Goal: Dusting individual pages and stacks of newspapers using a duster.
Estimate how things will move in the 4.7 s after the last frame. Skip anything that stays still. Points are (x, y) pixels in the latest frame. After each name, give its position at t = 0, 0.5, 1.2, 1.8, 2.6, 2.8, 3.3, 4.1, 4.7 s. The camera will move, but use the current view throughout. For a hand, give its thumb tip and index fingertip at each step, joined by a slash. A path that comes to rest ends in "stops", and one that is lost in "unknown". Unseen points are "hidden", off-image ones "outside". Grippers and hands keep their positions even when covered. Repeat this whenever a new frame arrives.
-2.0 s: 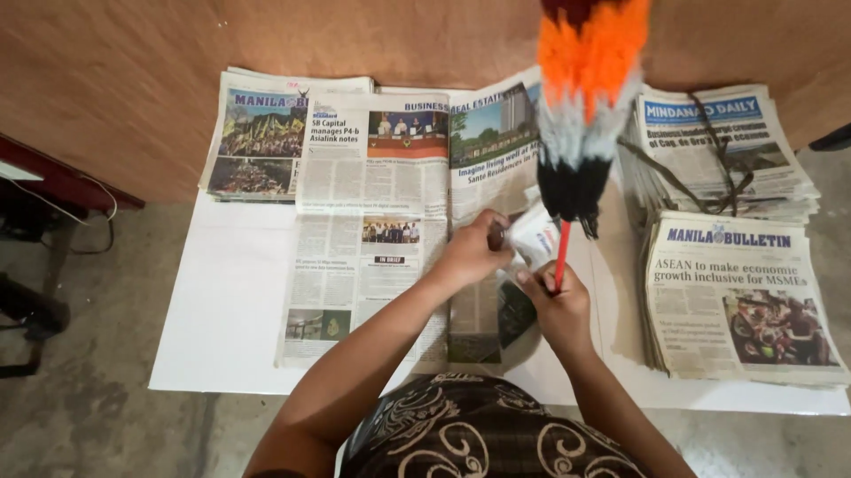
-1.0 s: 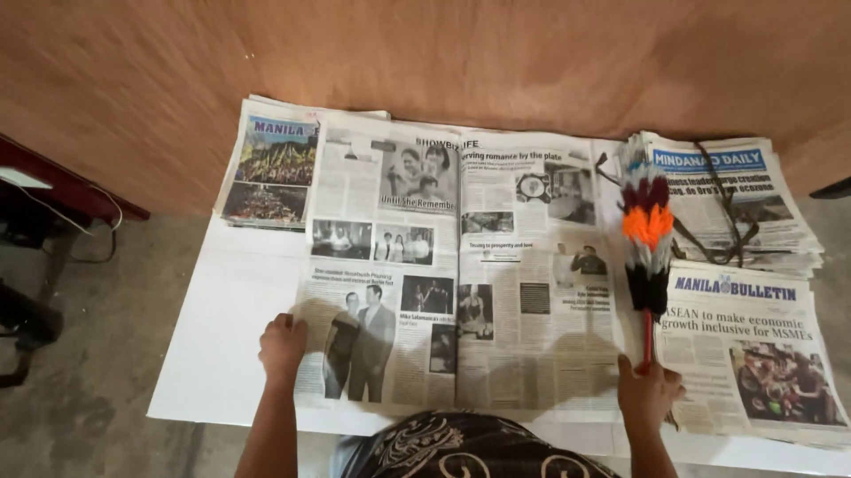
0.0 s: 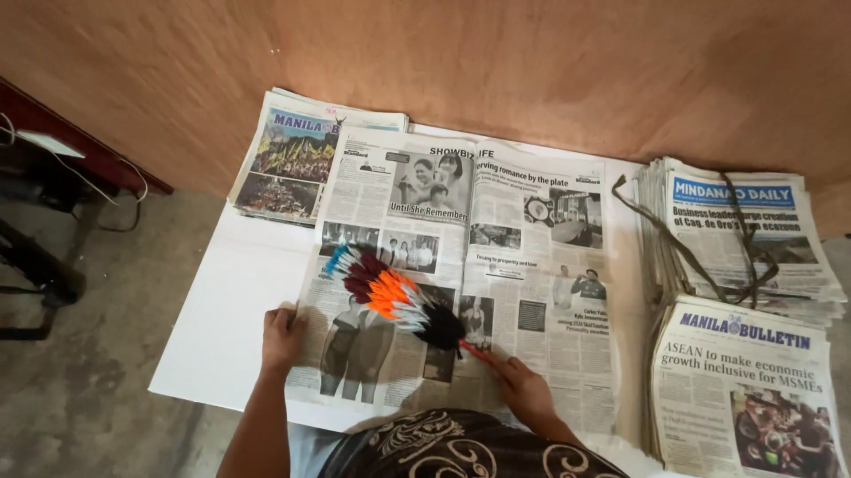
multicolored yarn duster with red handle: (414, 309) (416, 307) (429, 299) (410, 241) (586, 309) (641, 297) (672, 269) (643, 221) (476, 257)
Manila Standard newspaper: (463, 276) (464, 277) (464, 271) (468, 273) (471, 275) (475, 279) (474, 281) (407, 262) (406, 265)
left hand: (304, 316)/(298, 315) (305, 316)/(299, 317) (305, 319)/(300, 322) (308, 325)/(297, 323) (304, 323)/(299, 323) (305, 320)/(300, 321) (327, 310)/(293, 293) (344, 300)/(328, 287) (331, 324)/(320, 319)
right hand: (497, 377)/(488, 354) (498, 378)/(491, 352) (517, 365)/(504, 339) (495, 333)/(483, 300) (620, 426)/(621, 399) (638, 416)/(637, 422) (604, 383)/(612, 401) (593, 347)/(564, 354) (548, 346)/(542, 337)

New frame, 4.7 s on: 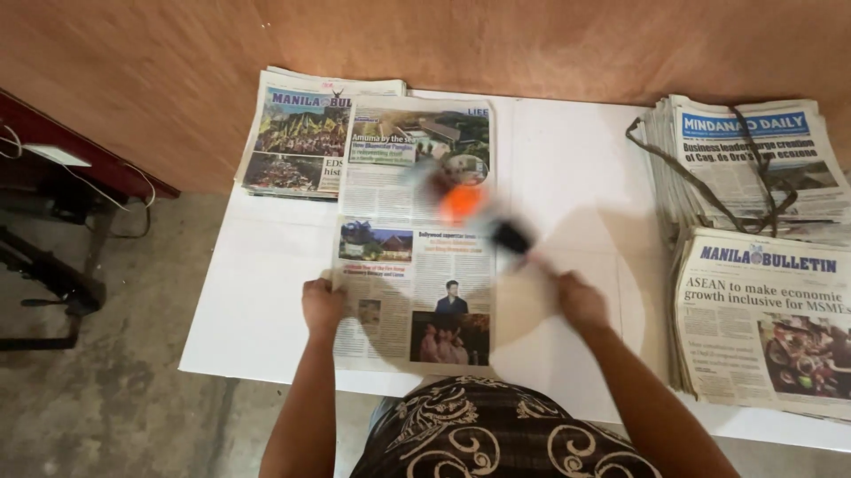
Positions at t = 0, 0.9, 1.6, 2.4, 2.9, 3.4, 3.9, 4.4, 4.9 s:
multicolored yarn duster with red handle: (484, 218) (500, 208) (496, 307) (492, 246) (577, 221) (424, 289) (595, 218) (584, 221) (496, 217)
Manila Standard newspaper: (416, 232) (472, 239) (475, 239) (443, 240) (484, 253) (496, 245) (502, 255) (499, 252) (350, 168)
left hand: (348, 295)/(337, 291) (414, 311)/(398, 288) (412, 222)/(390, 209) (448, 302)/(433, 291) (463, 309)/(476, 294) (455, 301)/(458, 276) (441, 303)/(411, 268) (421, 286)/(424, 267) (357, 240)/(345, 233)
right hand: (563, 297)/(556, 289) (551, 304)/(544, 289) (569, 390)/(562, 364) (554, 328)/(548, 321) (603, 310)/(602, 286) (527, 343)/(510, 321) (605, 315)/(607, 298) (617, 323)/(621, 305) (550, 309)/(543, 323)

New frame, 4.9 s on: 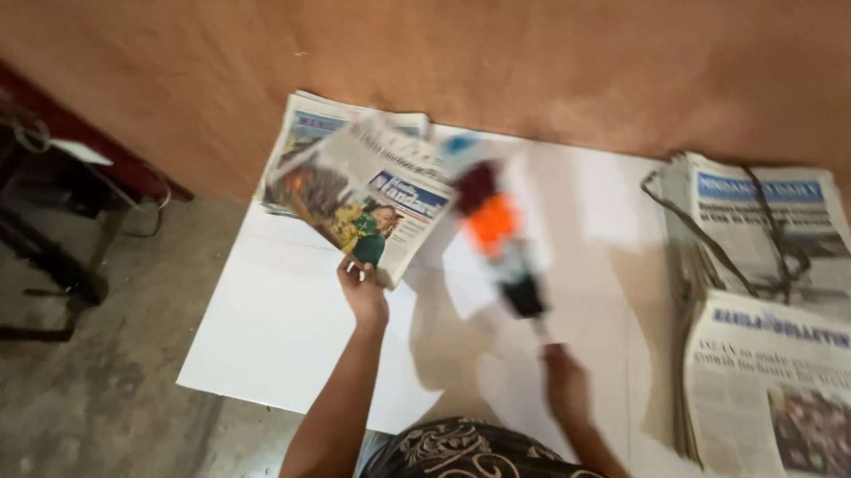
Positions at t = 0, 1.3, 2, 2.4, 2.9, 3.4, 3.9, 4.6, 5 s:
multicolored yarn duster with red handle: (507, 255) (458, 204) (554, 204) (540, 216) (454, 271) (461, 321) (553, 273) (612, 277) (572, 280)
Manila Standard newspaper: (368, 199) (357, 167) stops
Manila Bulletin newspaper with ASEAN headline: (774, 392) (774, 392) (597, 203) (585, 245) (543, 315) (500, 287) (522, 277) (520, 280) (518, 284)
left hand: (367, 266)/(355, 258) (399, 251)/(376, 238) (487, 332)/(490, 322) (492, 330)/(487, 318) (456, 342)/(459, 324) (432, 313)/(421, 297) (443, 340)/(427, 314) (446, 334)/(433, 315) (443, 330)/(427, 297)
right hand: (555, 354)/(547, 366) (492, 298)/(483, 298) (553, 303)/(566, 293) (547, 324)/(554, 334) (488, 378)/(498, 379) (539, 394)/(524, 371) (589, 383)/(582, 375) (596, 361)/(604, 368) (578, 373)/(587, 384)

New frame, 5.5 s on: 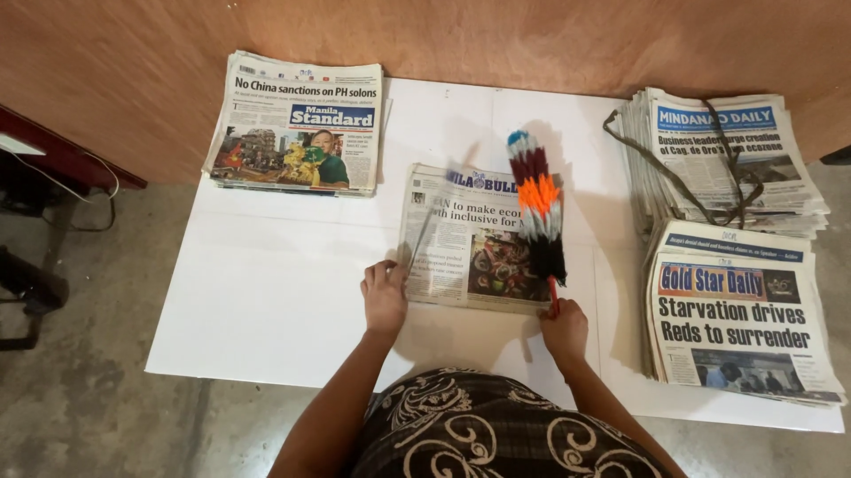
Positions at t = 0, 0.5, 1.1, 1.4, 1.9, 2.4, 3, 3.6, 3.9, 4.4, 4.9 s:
multicolored yarn duster with red handle: (543, 224) (623, 219) (507, 229) (444, 240) (491, 228) (540, 246) (582, 225) (583, 204) (572, 185) stops
Manila Bulletin newspaper with ASEAN headline: (481, 239) (513, 202) (492, 219) (490, 220) (487, 217) (481, 210) (478, 213) (483, 213) (475, 221) (466, 220) (466, 218)
left hand: (403, 284)/(404, 279) (402, 230)/(399, 228) (435, 240)/(429, 199) (436, 279)/(429, 236) (439, 278)/(428, 229) (449, 272)/(419, 215) (430, 296)/(421, 248) (434, 318)/(436, 288) (521, 326)/(520, 284) (512, 315)/(526, 275) (506, 292)/(493, 279)
right hand: (542, 316)/(553, 321) (588, 302)/(591, 298) (518, 310)/(518, 292) (510, 319)/(496, 283) (528, 317)/(521, 294) (561, 337)/(561, 311) (566, 309)/(582, 320) (565, 307)/(584, 320) (539, 294)/(555, 308) (517, 294)/(539, 308) (523, 290)/(534, 282)

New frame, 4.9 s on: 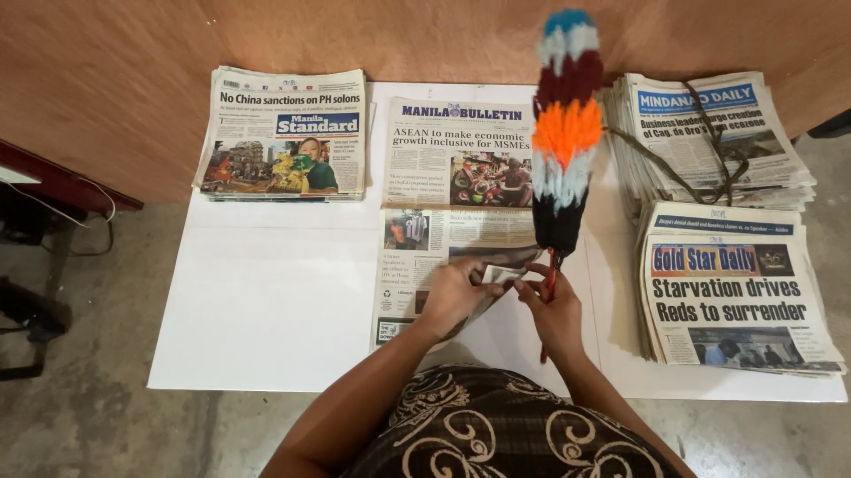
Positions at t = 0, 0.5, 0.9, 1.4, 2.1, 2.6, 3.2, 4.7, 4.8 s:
multicolored yarn duster with red handle: (562, 175) (547, 181) (547, 180) (535, 189) (521, 215) (574, 213) (402, 272) (411, 283) (455, 234)
Manila Bulletin newspaper with ASEAN headline: (457, 216) (457, 219) (457, 220) (456, 222) (417, 217) (451, 212) (449, 215) stops
left hand: (501, 288)/(488, 275) (492, 281)/(486, 278) (494, 287)/(477, 287) (468, 264)/(462, 268) (292, 278)/(298, 275) (275, 327)/(277, 327) (312, 314)/(289, 303) (308, 288)/(296, 293) (309, 293)/(296, 294)
right hand: (517, 285)/(528, 275) (522, 287)/(527, 283) (521, 287)/(526, 302) (523, 283)/(518, 302) (518, 292)/(511, 281) (557, 294)/(560, 291) (483, 323)/(468, 296) (511, 335)/(493, 317) (535, 317)/(529, 303)

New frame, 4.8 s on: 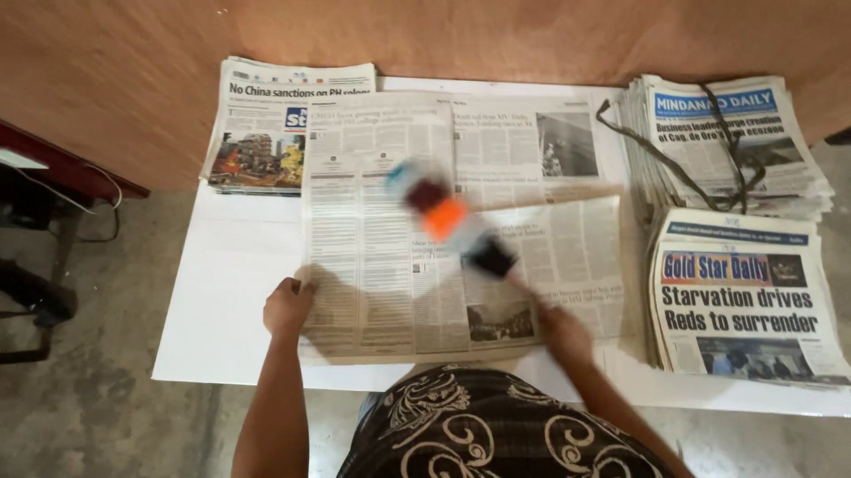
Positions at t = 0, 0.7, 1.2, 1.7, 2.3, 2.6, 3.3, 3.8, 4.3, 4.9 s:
multicolored yarn duster with red handle: (464, 235) (483, 234) (597, 196) (571, 190) (377, 217) (486, 178) (442, 210) (566, 172) (441, 201) (405, 283)
left hand: (315, 289)/(302, 290) (321, 296)/(309, 297) (321, 299)/(310, 303) (319, 301)/(302, 285) (449, 269)/(448, 262) (361, 250)/(349, 242) (301, 286)/(299, 280) (300, 285)/(296, 283) (310, 284)/(305, 287) (296, 284)/(298, 287)
right hand: (541, 322)/(536, 308) (551, 331)/(544, 314) (580, 295)/(615, 298) (579, 297)/(586, 300) (461, 320)/(449, 266) (510, 285)/(491, 271) (507, 309)/(500, 302) (566, 268)/(564, 255) (519, 295)/(518, 287) (510, 334)/(497, 313)

